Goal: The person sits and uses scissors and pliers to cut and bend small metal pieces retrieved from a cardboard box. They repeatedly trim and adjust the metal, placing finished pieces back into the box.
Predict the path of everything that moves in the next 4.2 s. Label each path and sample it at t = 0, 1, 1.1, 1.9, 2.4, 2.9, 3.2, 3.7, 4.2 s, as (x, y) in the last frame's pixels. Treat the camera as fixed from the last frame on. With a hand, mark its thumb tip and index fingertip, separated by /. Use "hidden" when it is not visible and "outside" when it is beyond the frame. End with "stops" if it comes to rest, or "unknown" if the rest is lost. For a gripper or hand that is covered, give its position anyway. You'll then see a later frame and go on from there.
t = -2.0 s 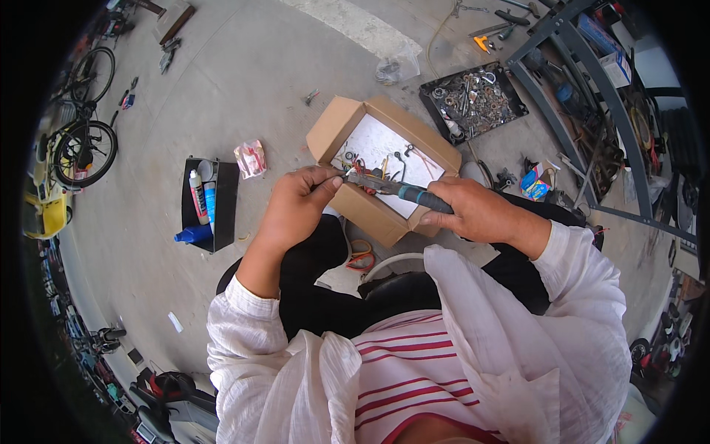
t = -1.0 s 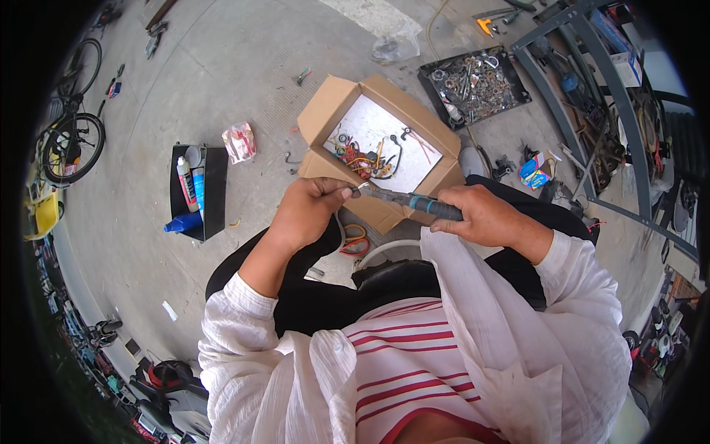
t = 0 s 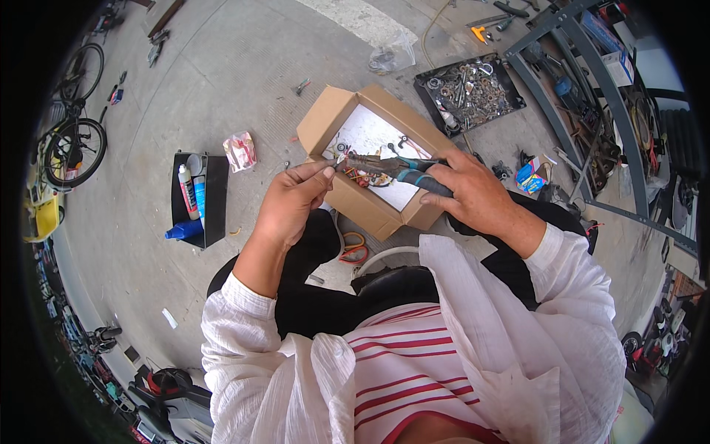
pliers with teal and gray handles: (397, 169) (400, 188) (400, 189) (431, 161) (397, 180) (394, 181) (397, 171) (392, 174) (390, 175)
short thin wire with frayed silver strands: (334, 166) (337, 177) (338, 179) (269, 149) (328, 176) (336, 189) (328, 171) stops
left hand: (329, 170)/(340, 168) (333, 180)/(340, 180) (334, 183)/(339, 183) (267, 156)/(279, 154) (322, 179)/(333, 183) (331, 191)/(341, 195) (323, 178)/(333, 180) (323, 177)/(326, 173) (324, 179)/(327, 174)
right hand: (429, 201)/(433, 178) (431, 216)/(437, 196) (432, 217)/(438, 197) (458, 193)/(464, 177) (439, 204)/(442, 182) (435, 201)/(440, 182) (434, 201)/(436, 179) (433, 202)/(433, 179) (427, 205)/(431, 181)

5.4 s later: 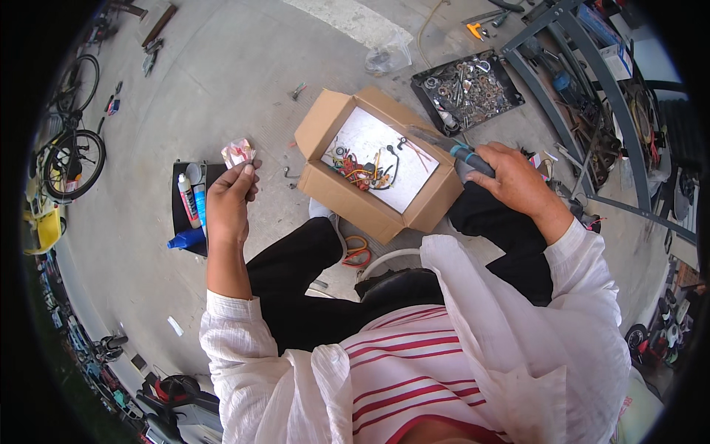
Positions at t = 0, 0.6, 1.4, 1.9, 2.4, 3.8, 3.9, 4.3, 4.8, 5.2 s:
pliers with teal and gray handles: (450, 147) (404, 184) (398, 171) (396, 173) (395, 174) (400, 178) (400, 178) (400, 170) stops
short thin wire with frayed silver strands: (251, 162) (336, 183) (331, 171) (333, 173) (333, 172) (342, 184) (343, 184) (334, 171) stops
left hand: (250, 166)/(258, 163) (333, 190)/(340, 188) (327, 175)/(331, 173) (329, 177)/(329, 175) (330, 178)/(330, 174) (338, 190)/(346, 187) (336, 186)/(346, 185) (327, 174)/(335, 174) (330, 179)/(338, 176) unknown
right hand: (473, 179)/(480, 162) (443, 202)/(443, 182) (436, 200)/(436, 178) stops

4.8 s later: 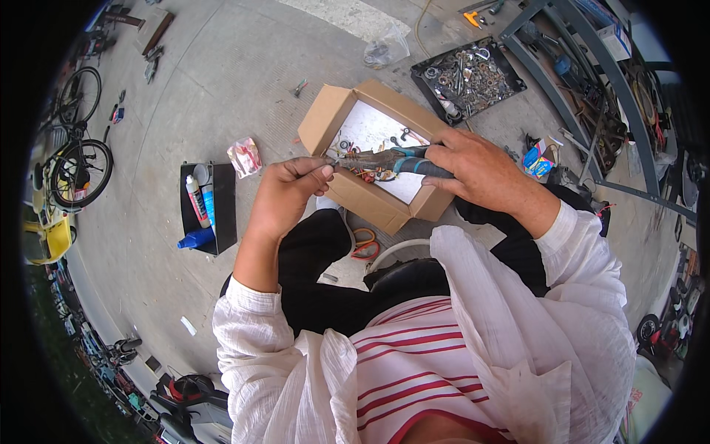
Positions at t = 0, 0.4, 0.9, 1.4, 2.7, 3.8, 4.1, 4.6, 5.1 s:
pliers with teal and gray handles: (395, 160) (394, 161) (393, 161) (393, 162) (402, 160) (397, 163) (436, 124) (401, 159) (400, 161)
short thin wire with frayed silver strands: (333, 165) (333, 165) (333, 165) (333, 165) (328, 164) (335, 168) (270, 150) (340, 178) (339, 174)
right hand: (432, 183)/(434, 163) (434, 183)/(437, 164) (433, 184)/(438, 166) (433, 186)/(437, 166) (441, 186)/(443, 165) (437, 186)/(441, 165) (463, 156)/(467, 136) (445, 179)/(445, 159) (440, 186)/(443, 162)

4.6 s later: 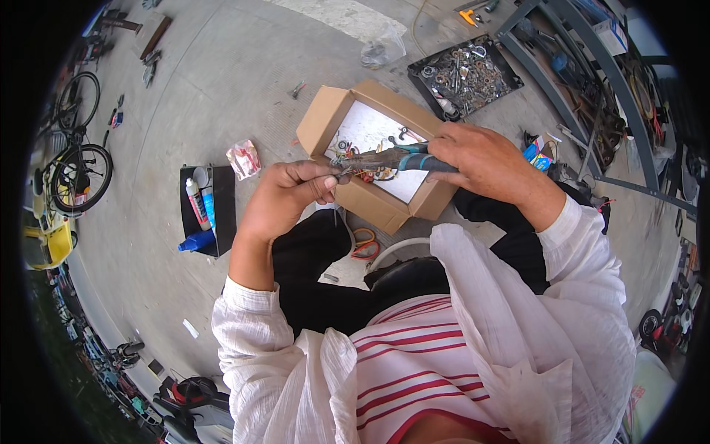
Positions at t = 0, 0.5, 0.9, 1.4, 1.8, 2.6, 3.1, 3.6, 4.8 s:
pliers with teal and gray handles: (398, 158) (397, 160) (397, 164) (397, 165) (404, 178) (406, 169) (411, 143) (440, 239) hidden
short thin wire with frayed silver strands: (338, 178) (337, 173) (336, 177) (337, 178) (344, 183) (340, 190) (296, 148) (252, 134) (303, 160)
dark gray cable sheath: (335, 213) (335, 211) (332, 210) hidden hidden hidden (295, 172) (261, 150) (354, 163)
left hand: (334, 180)/(344, 177) (331, 175)/(340, 176) (331, 180)/(338, 179) (331, 181)/(334, 176) (325, 183)/(328, 175) (337, 196)/(342, 191) (290, 147)/(304, 145) (242, 133)/(258, 124) (296, 155)/(305, 140)
right hand: (443, 177)/(442, 157) (438, 184)/(440, 160) (440, 184)/(439, 160) (438, 184)/(439, 160) (443, 195)/(446, 170) (443, 187)/(446, 163) (447, 176)/(449, 159) (453, 245)/(455, 235) (379, 166)/(379, 151)

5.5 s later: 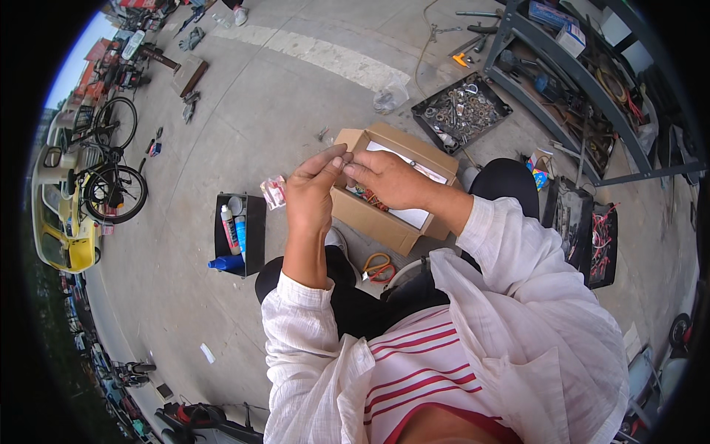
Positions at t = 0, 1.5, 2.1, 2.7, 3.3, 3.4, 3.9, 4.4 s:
short thin wire with frayed silver strands: (344, 161) (356, 174) (356, 170) (342, 165) (223, 165) (231, 181) (249, 190) (322, 210)
left hand: (339, 158)/(340, 145) (365, 185)/(365, 192) (347, 180)/(347, 176) (336, 168)/(344, 171) (225, 172)/(234, 164) (223, 185)/(229, 176) (242, 189)/(251, 184) (318, 202)/(327, 203)
right hand: (347, 169)/(351, 180) (375, 179)/(350, 175) (363, 169)/(362, 177) (349, 162)/(352, 155) (391, 172)/(388, 167) (391, 187)/(385, 182) (384, 185)/(384, 185) (333, 213)/(336, 219)

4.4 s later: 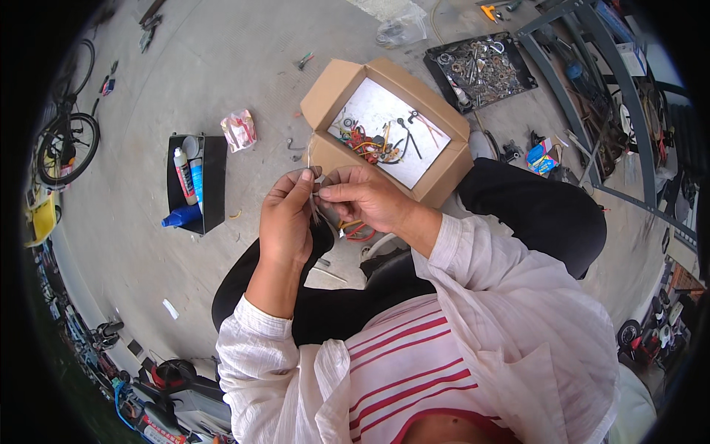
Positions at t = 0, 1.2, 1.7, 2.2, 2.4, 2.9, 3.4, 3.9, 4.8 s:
short thin wire with frayed silver strands: (311, 183) (225, 163) (224, 167) (310, 167) (356, 169) (382, 136) (232, 133) (256, 133) (336, 84)
thin red wire pieces: (429, 127) (429, 127) (429, 127) (429, 127) (429, 127) (429, 127) (429, 127) (410, 127) (334, 65)
left hand: (306, 172)/(318, 172) (225, 175)/(236, 172) (225, 177)/(238, 172) (300, 173)/(311, 179) (359, 174)/(367, 178) (360, 143)/(359, 129) (235, 142)/(252, 138) (253, 142)/(267, 136) (323, 87)/(336, 78)
right hand: (326, 190)/(329, 197) (391, 148)/(388, 135) (402, 175)/(404, 174) (359, 161)/(348, 133) (388, 182)/(363, 167) (406, 113)/(401, 140) (426, 132)/(430, 131) (410, 130)/(416, 131) (339, 86)/(339, 90)

